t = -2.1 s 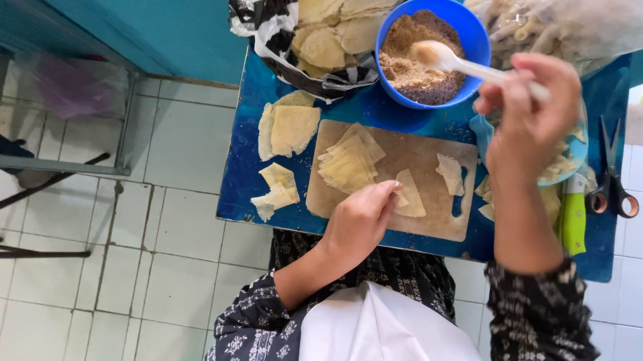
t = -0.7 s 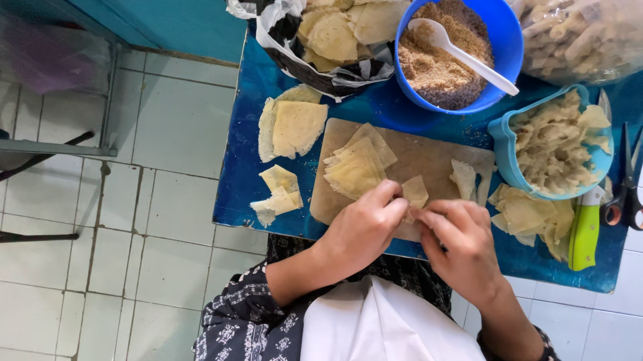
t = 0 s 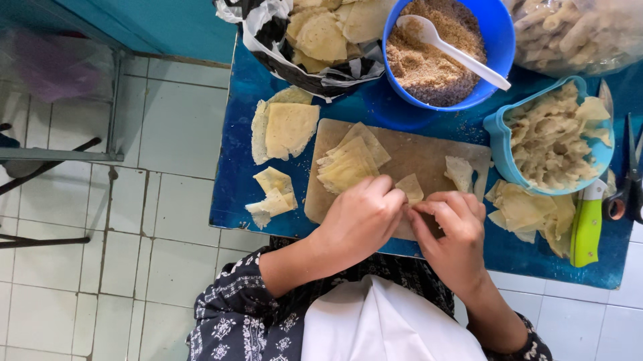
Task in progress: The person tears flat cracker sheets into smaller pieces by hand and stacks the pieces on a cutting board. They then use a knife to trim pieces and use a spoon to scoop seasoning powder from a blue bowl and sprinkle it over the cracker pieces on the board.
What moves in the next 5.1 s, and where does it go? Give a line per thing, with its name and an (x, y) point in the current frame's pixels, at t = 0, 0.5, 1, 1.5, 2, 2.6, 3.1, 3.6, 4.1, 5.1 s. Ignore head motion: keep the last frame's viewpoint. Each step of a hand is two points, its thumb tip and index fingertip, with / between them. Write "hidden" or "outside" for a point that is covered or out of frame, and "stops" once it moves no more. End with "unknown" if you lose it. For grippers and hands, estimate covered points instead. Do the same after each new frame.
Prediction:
white plastic spoon: (450, 51) (450, 51) (450, 51) (450, 51) (450, 51) (450, 51) (450, 51) (450, 51) (453, 31) (454, 209)
thin triangular cracker sheet: (409, 192) (407, 192) (405, 188) (400, 217) (399, 199) hidden hidden hidden hidden hidden
thin triangular cracker sheet: hidden hidden hidden hidden hidden (355, 168) (389, 192) (413, 197) (421, 192) (405, 198)
left hand: (397, 212)/(394, 207) (383, 212)/(389, 206) (390, 179)/(393, 167) (383, 236)/(391, 212) (373, 202)/(368, 161) (336, 146)/(334, 138) (335, 149)/(331, 143) (394, 197)/(387, 189) (399, 194)/(401, 184) (384, 201)/(384, 185)
right hand: (412, 213)/(419, 209) (411, 214)/(413, 205) (407, 204)/(412, 194) (414, 235)/(411, 209) (411, 206)/(413, 188) (481, 127)/(482, 103) (422, 226)/(409, 211) (501, 140)/(510, 120) (478, 25)/(470, 26) (520, 221)/(495, 219)

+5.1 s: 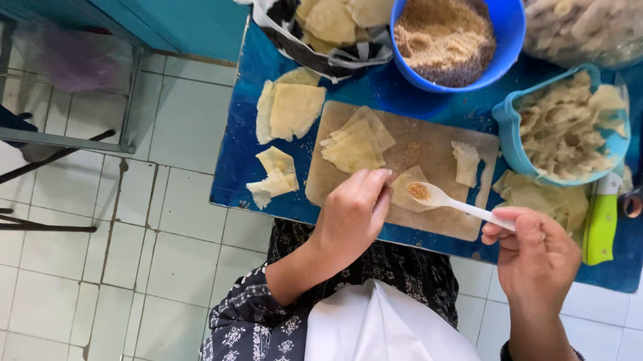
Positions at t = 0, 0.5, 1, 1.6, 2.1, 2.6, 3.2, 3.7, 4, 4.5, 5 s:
white plastic spoon: (460, 206) (447, 211) (490, 47) (499, 53) stops
left hand: (388, 192)/(389, 176) (396, 192)/(400, 166) (404, 196)/(405, 185) (408, 200)/(406, 192) (401, 204)/(409, 195) (393, 206)/(402, 197) (401, 189)/(408, 176) (404, 193)/(401, 188) (401, 202)/(400, 192) (396, 217)/(410, 197) (396, 215)/(405, 198)
right hand: (529, 220)/(503, 218) (469, 253)/(473, 243) (487, 90)/(506, 71) (441, 202)/(444, 190) (429, 212)/(426, 199) (421, 203)/(425, 194) (420, 201)/(422, 189) (417, 201)/(421, 188) (417, 212)/(417, 202) stops

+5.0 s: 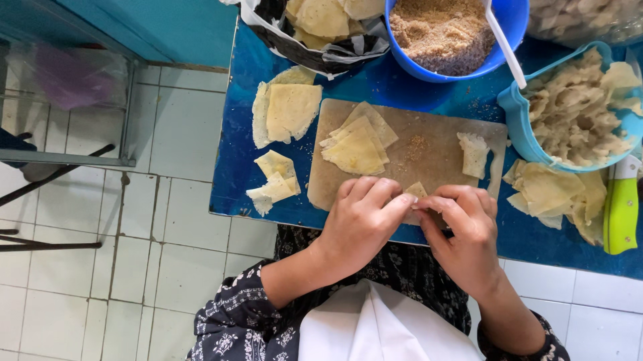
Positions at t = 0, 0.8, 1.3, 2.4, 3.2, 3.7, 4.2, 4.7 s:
thin triangular cracker sheet: (416, 195) (412, 200) (414, 203) (417, 184) outside hidden hidden hidden
left hand: (401, 213)/(410, 195) (402, 211)/(395, 183) (401, 220)/(407, 206) (372, 176)/(369, 137) (354, 169)/(339, 127) (342, 166)/(334, 131) (350, 138)/(338, 122) (351, 126)/(345, 120)
right hand: (420, 212)/(422, 200) (420, 216)/(423, 204) (418, 219)/(423, 208) (425, 195)/(428, 181) outside outside (600, 204)/(635, 176) (581, 274)/(596, 244)

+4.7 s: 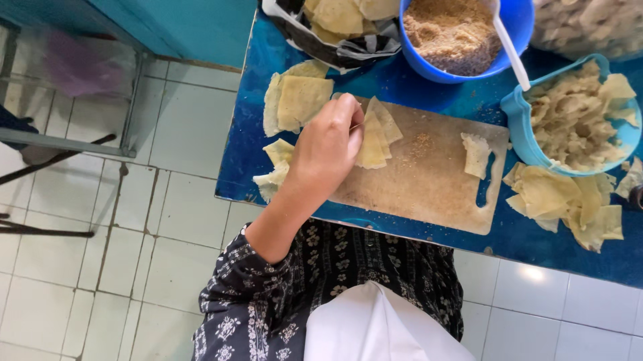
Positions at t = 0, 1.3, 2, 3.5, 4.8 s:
green-handled knife: hidden (478, 231) (462, 214) (528, 100) (642, 159)
stack of triangular cracker sheets: (374, 135) (355, 126) (348, 124) (348, 124) (356, 122)
left hand: (359, 125)/(353, 119) (336, 120)/(340, 106) (425, 183)/(406, 134) (283, 201)/(275, 209) (340, 122)/(332, 104)
right hand: (574, 287)/(590, 258) (490, 271)/(499, 233) (468, 246)/(473, 211) (530, 176)/(544, 136) (387, 187)/(378, 177)

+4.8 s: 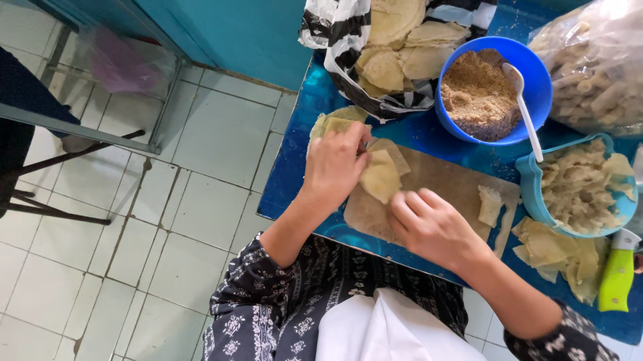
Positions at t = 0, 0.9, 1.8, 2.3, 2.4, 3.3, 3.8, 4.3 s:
white plastic spoon: (525, 110) (525, 107) (570, 136) (480, 237) (479, 240) (505, 98) (496, 104) (496, 104)
thin triangular cracker sheet: (381, 180) (437, 218) (434, 210) stops
left hand: (369, 156)/(365, 141) (421, 221)/(418, 215) (411, 209)/(420, 183) (410, 218)/(418, 182) (410, 218)/(418, 181) (422, 219)/(424, 209) (424, 224)/(425, 219) (421, 226)/(433, 213)
right hand: (406, 222)/(399, 211) (525, 128)/(537, 119) (634, 153)/(614, 151) (521, 252)/(509, 248) (517, 257)/(510, 252) (566, 124)/(572, 110) (452, 231)/(457, 227) (441, 231)/(446, 221)

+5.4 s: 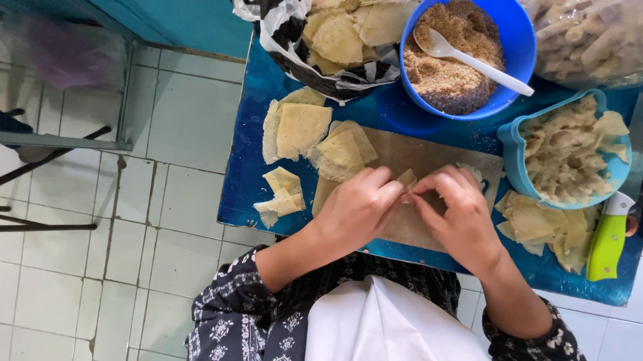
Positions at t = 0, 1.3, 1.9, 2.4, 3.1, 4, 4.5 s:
thin triangular cracker sheet: (407, 183) (410, 186) (412, 184) (411, 190) (406, 195) (410, 182) (412, 175)
left hand: (401, 203)/(397, 196) (390, 210)/(405, 198) (401, 199)/(399, 192) (388, 210)/(393, 203) (392, 203)/(400, 190) (399, 207)/(406, 179) (358, 169)/(346, 127)
right hand: (417, 200)/(419, 192) (418, 215)/(414, 206) (416, 201)/(420, 192) (414, 212)/(412, 201) (405, 213)/(407, 201) (418, 206)/(421, 183) (424, 180)/(425, 166)

